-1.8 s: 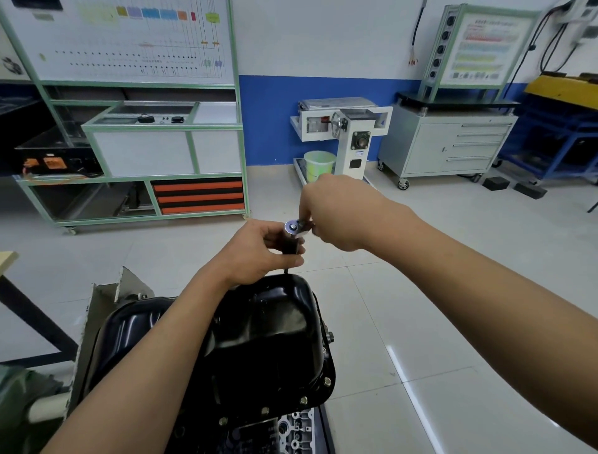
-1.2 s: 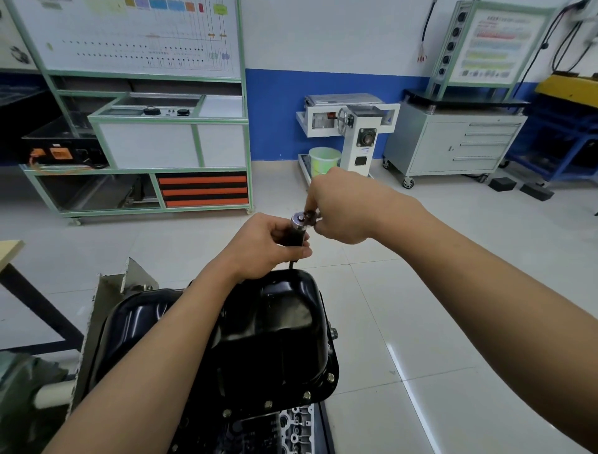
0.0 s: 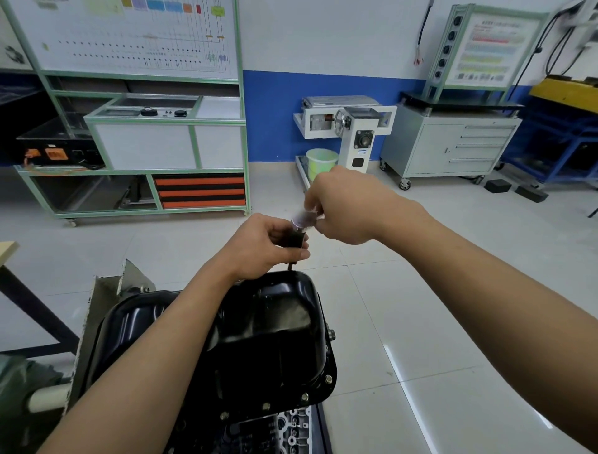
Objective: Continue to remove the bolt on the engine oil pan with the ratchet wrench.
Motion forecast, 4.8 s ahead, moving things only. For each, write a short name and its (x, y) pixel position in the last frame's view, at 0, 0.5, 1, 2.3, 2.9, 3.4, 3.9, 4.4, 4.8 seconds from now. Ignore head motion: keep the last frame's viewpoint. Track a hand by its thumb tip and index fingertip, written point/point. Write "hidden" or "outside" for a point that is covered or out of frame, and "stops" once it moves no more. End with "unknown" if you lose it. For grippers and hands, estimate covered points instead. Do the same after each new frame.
right hand: (318, 218)/(305, 209) (294, 243)/(317, 231) (318, 217)/(289, 207) (317, 219)/(305, 214) (309, 237)/(329, 222) (313, 221)/(293, 210) (291, 244)/(322, 236) (310, 225)/(280, 217) (302, 225)/(314, 224)

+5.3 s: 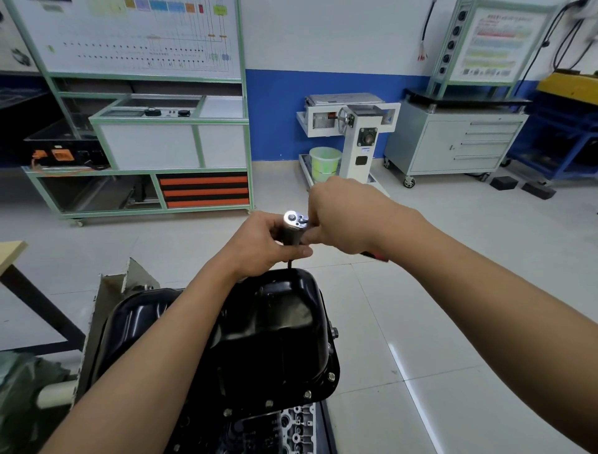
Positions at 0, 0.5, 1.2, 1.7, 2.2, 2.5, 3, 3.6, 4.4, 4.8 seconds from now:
red-handled ratchet wrench with black socket extension: (295, 222) (301, 224) (300, 220) (298, 219) (294, 220) (311, 222) (306, 218) (308, 221) (294, 221) (309, 223)
left hand: (308, 254)/(307, 243) (309, 261)/(307, 252) (307, 254)/(307, 240) (307, 253)/(305, 241) (306, 251)/(306, 237) (308, 258)/(312, 239) (306, 249)/(299, 234) (308, 257)/(309, 241) (304, 252)/(305, 245) (304, 260)/(312, 246)
right hand: (303, 233)/(323, 224) (313, 222)/(289, 227) (325, 214)/(319, 212) (306, 224)/(317, 215) (309, 226)/(320, 222) (325, 212)/(292, 217) (319, 223)/(337, 223) (327, 218)/(313, 212) (291, 236)/(320, 234) (326, 217)/(299, 215)

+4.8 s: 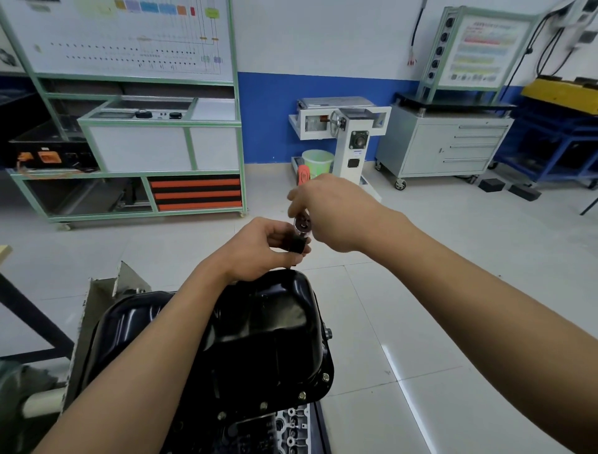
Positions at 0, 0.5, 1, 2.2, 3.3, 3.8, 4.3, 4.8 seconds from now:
red-handled ratchet wrench with black socket extension: (303, 225) (301, 222) (293, 224) (284, 226) (294, 223) stops
left hand: (298, 261)/(306, 247) (296, 252)/(306, 238) (296, 254)/(303, 245) (300, 255)/(298, 247) (303, 251)/(302, 240) (300, 258)/(305, 248) (304, 245)/(300, 243) (298, 250)/(303, 236)
right hand: (319, 218)/(293, 216) (314, 228)/(330, 218) (307, 231)/(322, 222) (300, 236)/(306, 232) (304, 236)/(319, 232) (303, 220)/(272, 211) (278, 239)/(314, 246) (306, 223)/(307, 218)

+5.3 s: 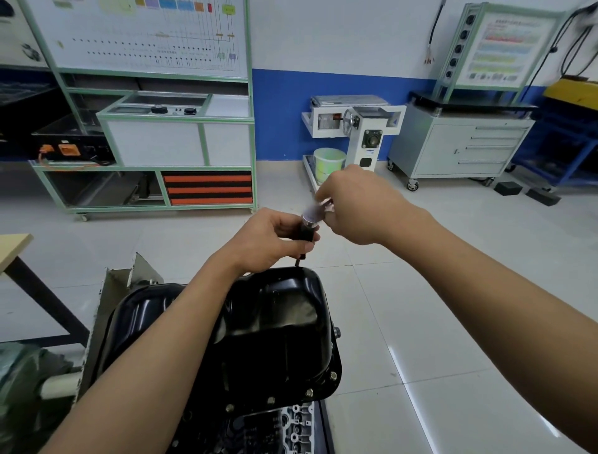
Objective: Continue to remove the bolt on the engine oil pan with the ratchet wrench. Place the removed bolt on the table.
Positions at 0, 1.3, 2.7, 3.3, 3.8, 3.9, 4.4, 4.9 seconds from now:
red-handled ratchet wrench with black socket extension: (312, 216) (316, 220) (354, 160) (172, 150) outside outside outside outside
small metal bolt: hidden hidden (287, 239) hidden hidden hidden outside hidden
left hand: (307, 248)/(316, 233) (306, 261)/(309, 256) (281, 241)/(293, 244) (41, 211)/(46, 212) outside outside outside outside
right hand: (329, 209)/(317, 201) (316, 233)/(311, 213) (344, 153)/(366, 171) (166, 138)/(172, 161) outside outside outside outside

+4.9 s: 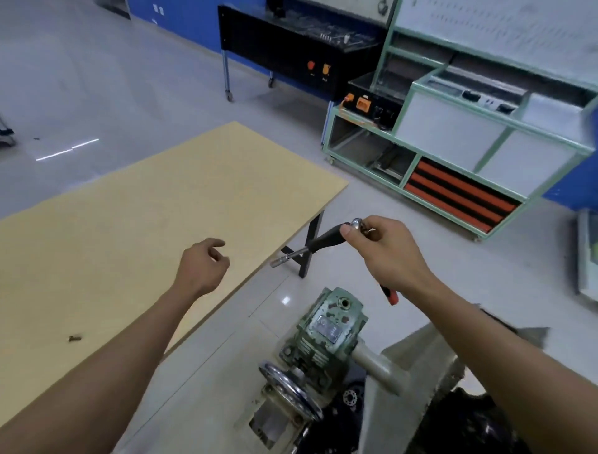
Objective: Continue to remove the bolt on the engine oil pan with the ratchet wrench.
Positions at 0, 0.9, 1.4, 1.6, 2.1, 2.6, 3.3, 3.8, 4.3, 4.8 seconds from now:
red-handled ratchet wrench with black socket extension: (351, 228) outside outside outside outside outside outside outside outside outside
left hand: (224, 260)/(225, 247) outside outside outside outside outside outside outside outside outside

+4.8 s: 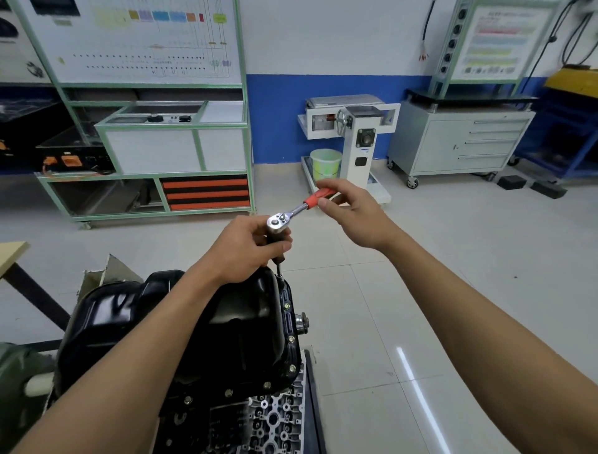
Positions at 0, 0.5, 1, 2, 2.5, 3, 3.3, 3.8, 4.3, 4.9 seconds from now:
red-handled ratchet wrench with black socket extension: (279, 223) (275, 225) (286, 222) (284, 225) (280, 227) (290, 230) (281, 229) (285, 229) (293, 234) (287, 230)
left hand: (286, 243)/(287, 240) (283, 238)/(283, 237) (289, 246)/(295, 235) (291, 248)/(288, 236) (292, 252)/(288, 249) (296, 247)/(298, 247) (291, 249)/(284, 249) (291, 258)/(295, 246) (299, 254)/(303, 247) (294, 254)/(294, 247)
right hand: (319, 200)/(315, 185) (303, 303)/(298, 272) (340, 193)/(328, 187) (332, 263)/(346, 255) (270, 175)/(263, 190) (329, 282)/(344, 280) (334, 255)/(342, 249) (292, 185)/(294, 193) (320, 296)/(334, 293) (341, 239)/(321, 234)

